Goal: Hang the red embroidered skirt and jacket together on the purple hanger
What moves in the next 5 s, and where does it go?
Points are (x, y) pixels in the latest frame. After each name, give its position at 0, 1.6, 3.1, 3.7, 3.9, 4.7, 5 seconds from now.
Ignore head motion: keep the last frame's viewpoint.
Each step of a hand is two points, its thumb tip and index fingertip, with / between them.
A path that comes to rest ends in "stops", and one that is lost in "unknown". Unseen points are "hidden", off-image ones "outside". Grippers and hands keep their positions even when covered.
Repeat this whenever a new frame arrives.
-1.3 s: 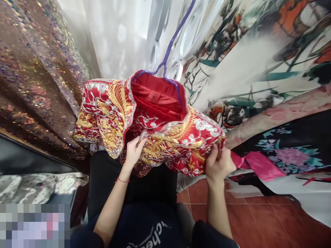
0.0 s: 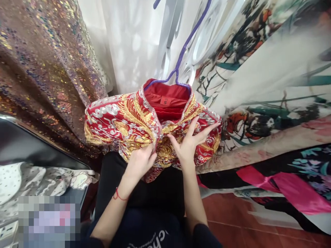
left hand: (152, 151)/(151, 152) (134, 156)/(133, 157) (143, 172)/(142, 170) (145, 172)/(144, 170) (146, 172)/(144, 172) stops
right hand: (169, 132)/(197, 116) (151, 166)/(150, 170) (145, 178)/(147, 172) (146, 177)/(149, 170) stops

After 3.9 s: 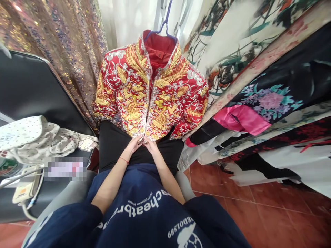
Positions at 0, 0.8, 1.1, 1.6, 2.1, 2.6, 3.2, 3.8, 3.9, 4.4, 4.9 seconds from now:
left hand: (143, 135)/(142, 136) (144, 136)/(143, 138) (142, 136)/(144, 138) (141, 136)/(142, 136) (146, 138)/(145, 136) (146, 140)/(145, 139) (144, 141)/(138, 143) (143, 129)/(143, 126) (144, 128)/(143, 126) (144, 127)/(142, 124) (135, 111)/(135, 113)
right hand: (144, 138)/(146, 134) (145, 137)/(147, 133) (144, 135)/(146, 132) (140, 140)/(144, 144) (143, 134)/(144, 138) (145, 134)/(144, 134) (146, 120)/(146, 124) (144, 119)/(143, 125) (144, 112)/(143, 118) (149, 72)/(144, 83) (152, 79)/(154, 92)

